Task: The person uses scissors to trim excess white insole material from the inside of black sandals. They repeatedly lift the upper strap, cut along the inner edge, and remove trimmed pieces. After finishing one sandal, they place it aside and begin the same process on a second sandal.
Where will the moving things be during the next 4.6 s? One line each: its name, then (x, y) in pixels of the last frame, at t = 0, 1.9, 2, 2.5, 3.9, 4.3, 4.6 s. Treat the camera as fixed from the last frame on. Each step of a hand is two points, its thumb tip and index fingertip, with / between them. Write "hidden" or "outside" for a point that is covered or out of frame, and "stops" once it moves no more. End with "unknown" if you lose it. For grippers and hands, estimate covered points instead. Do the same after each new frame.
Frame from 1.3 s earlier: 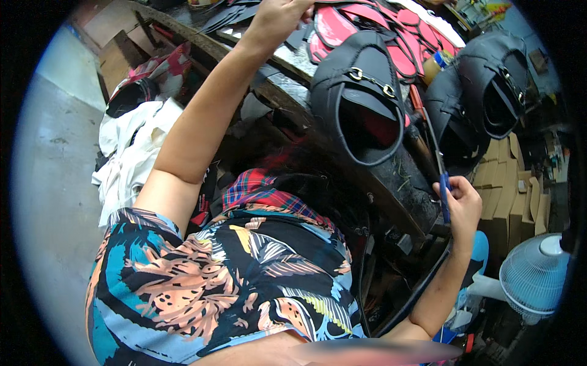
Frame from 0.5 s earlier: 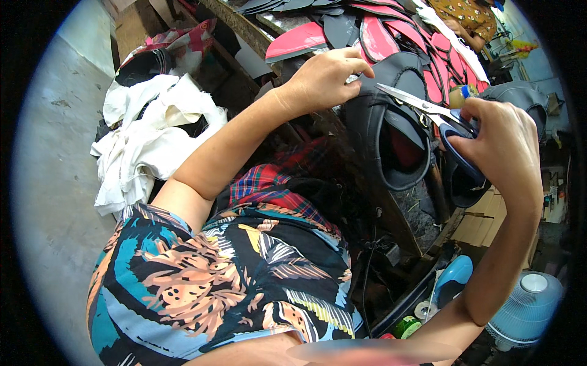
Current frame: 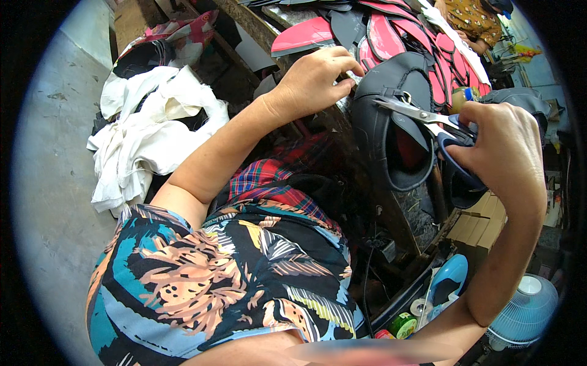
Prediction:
blue-handled scissors: (429, 120) (441, 122) (491, 119) (469, 177) (490, 222) (502, 231) (445, 181)
black buckled shoe upper: (393, 119) (398, 124) (404, 125) (440, 132) (430, 182) (457, 140) (408, 135)
left hand: (349, 82)/(357, 72) (369, 97)/(371, 86) (371, 147)/(389, 115) (406, 191)/(412, 189) (418, 163)/(452, 179) (444, 59)/(461, 40) (423, 79)/(464, 74)
right hand: (462, 145)/(474, 124) (475, 152)/(485, 129) (499, 150)/(513, 140) (442, 189)/(452, 181) (460, 229)/(467, 217) (483, 223)/(494, 217) (433, 203)/(449, 202)

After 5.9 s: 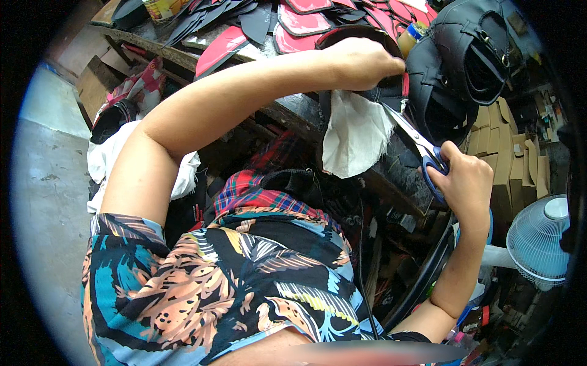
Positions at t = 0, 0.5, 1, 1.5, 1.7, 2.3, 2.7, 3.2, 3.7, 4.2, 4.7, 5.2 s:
blue-handled scissors: (421, 145) (400, 139) (390, 135) (368, 115) (361, 113) (360, 117) (376, 123) (369, 124) (364, 126) (474, 135) (527, 114) (541, 77)
black buckled shoe upper: (363, 102) (358, 95) (358, 86) (360, 81) (360, 81) (358, 82) (357, 83) (355, 82) (355, 83) (426, 93) (487, 68) (498, 42)
left hand: (379, 70)/(392, 68) (307, 43)/(314, 14) (317, 80)/(326, 74) (336, 63)/(333, 57) (342, 65)/(337, 59) (339, 63)/(334, 57) (316, 90)/(326, 84) (327, 71)/(327, 67) (336, 64)/(332, 60) (377, 66)/(387, 58) (459, 18)/(462, 19) (482, 3)/outside
right hand: (432, 167)/(447, 158) (410, 173)/(427, 160) (398, 165)/(418, 154) (379, 144)/(396, 131) (375, 139)/(392, 127) (364, 140)/(387, 130) (376, 146)/(397, 142) (376, 147)/(395, 136) (376, 152)/(391, 140) (462, 158)/(462, 137) (502, 106)/(509, 108) (524, 57)/(524, 64)

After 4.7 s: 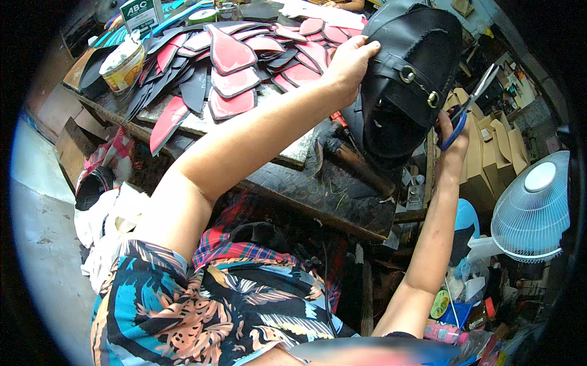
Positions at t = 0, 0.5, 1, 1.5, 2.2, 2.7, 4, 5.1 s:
blue-handled scissors: (466, 106) (476, 62) (475, 78) (493, 63) (275, 74) (288, 78) (288, 93) (362, 73)
black buckled shoe upper: (408, 84) (419, 52) (417, 68) (412, 49) (411, 56) stops
stack of black shoe uppers: (94, 187) (94, 187) (94, 187) (94, 187) (94, 187) (94, 187) (71, 195) (241, 159)
left hand: (379, 43)/(384, 42) (400, 18)/outside (439, 73)/(439, 31) (420, 56)/(405, 10) (272, 120)/(265, 101) (277, 119)/(269, 103) (94, 203)/(85, 205) (230, 47)/(235, 44)
right hand: (438, 111)/(447, 109) (454, 52)/(456, 58) (458, 69)/(453, 66) (475, 62)/(481, 73) (281, 91)/(295, 81) (293, 89)/(302, 79) (294, 105)/(304, 98) (359, 83)/(349, 84)

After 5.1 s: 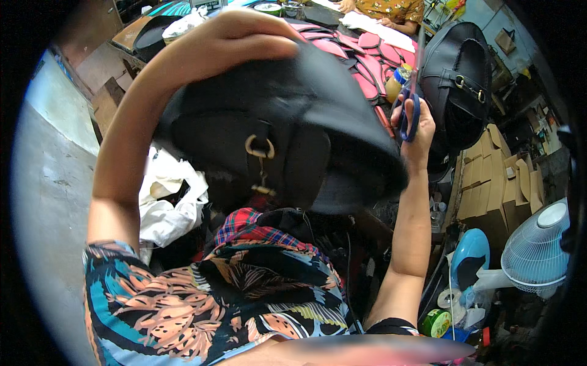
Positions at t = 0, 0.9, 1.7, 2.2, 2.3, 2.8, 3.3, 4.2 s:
blue-handled scissors: (413, 90) (384, 97) (411, 88) (391, 89) (392, 94) (400, 166) (396, 164) (397, 171)
stack of black shoe uppers: (284, 137) (318, 139) (344, 109) (326, 111) (328, 111) (321, 118) stops
black buckled shoe upper: (280, 146) (323, 124) (350, 94) (328, 97) (330, 97) (326, 102) stops
left hand: (292, 52)/(298, 48) (311, 15)/(306, 8) (324, 68)/(309, 41) (309, 86)/(314, 69) (312, 87)/(317, 71) (327, 104)/(339, 97) (318, 108)/(333, 100) (321, 107)/(331, 100)
right hand: (408, 99)/(400, 99) (364, 116)/(375, 101) (393, 103)/(396, 97) (376, 103)/(380, 105) (377, 106)/(383, 108) (390, 177)/(398, 180) (388, 176)/(405, 175) (392, 189)/(403, 185)

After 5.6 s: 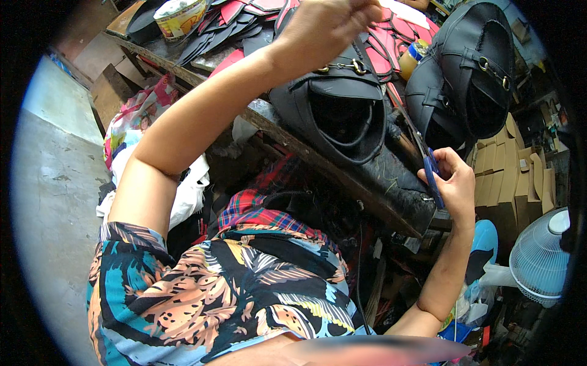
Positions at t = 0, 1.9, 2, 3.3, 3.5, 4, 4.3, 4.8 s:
blue-handled scissors: (425, 154) (384, 75) (382, 76) (516, 161) (521, 225) (424, 242) (407, 239) (429, 242)
black buckled shoe upper: (334, 79) (315, 84) (315, 84) (374, 8) (365, 28) (408, 179) (404, 205) (390, 189)
left hand: (370, 14)/(365, 15) (267, 94)/(266, 79) (270, 98)/(268, 84) (357, 37)/outside outside (429, 133)/(404, 115) (424, 171)/(443, 164) (406, 177)/(404, 165)
right hand: (421, 171)/(432, 161) (428, 114)/(429, 79) (426, 115)/(427, 80) (492, 184)/(511, 167) (501, 236)/(524, 207) (415, 260)/(429, 253) (403, 258)/(416, 251) (422, 268)/(438, 262)

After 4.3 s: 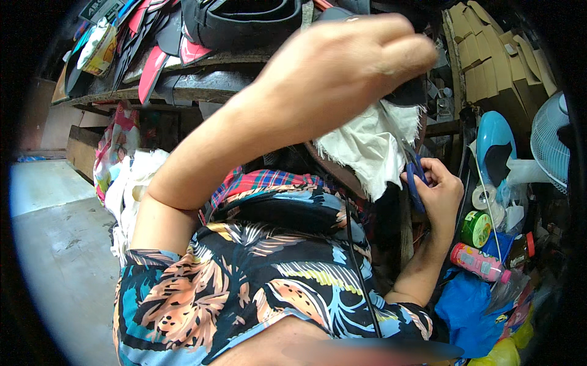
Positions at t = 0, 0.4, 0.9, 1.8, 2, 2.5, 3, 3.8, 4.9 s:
blue-handled scissors: (406, 156) (432, 152) (428, 126) (430, 116) (430, 124) (442, 135) (448, 141) (449, 146) (422, 147)
black buckled shoe upper: (374, 114) (365, 108) (364, 107) (365, 106) (365, 105) (367, 111) (367, 110) (372, 110) (402, 64)
left hand: (378, 67)/(397, 51) (377, 89)/(369, 77) (377, 71)/(377, 67) (379, 71)/(381, 69) (382, 70)/(385, 65) (388, 91)/(385, 82) (389, 91)/(390, 79) (396, 71)/(396, 61) (357, 54)/(361, 48)
right hand: (410, 178)/(421, 166) (434, 184)/(450, 171) (442, 161)/(456, 143) (444, 150)/(457, 136) (446, 158)/(459, 145) (457, 171)/(473, 156) (457, 175)/(474, 159) (462, 181)/(476, 167) (431, 176)/(446, 162)

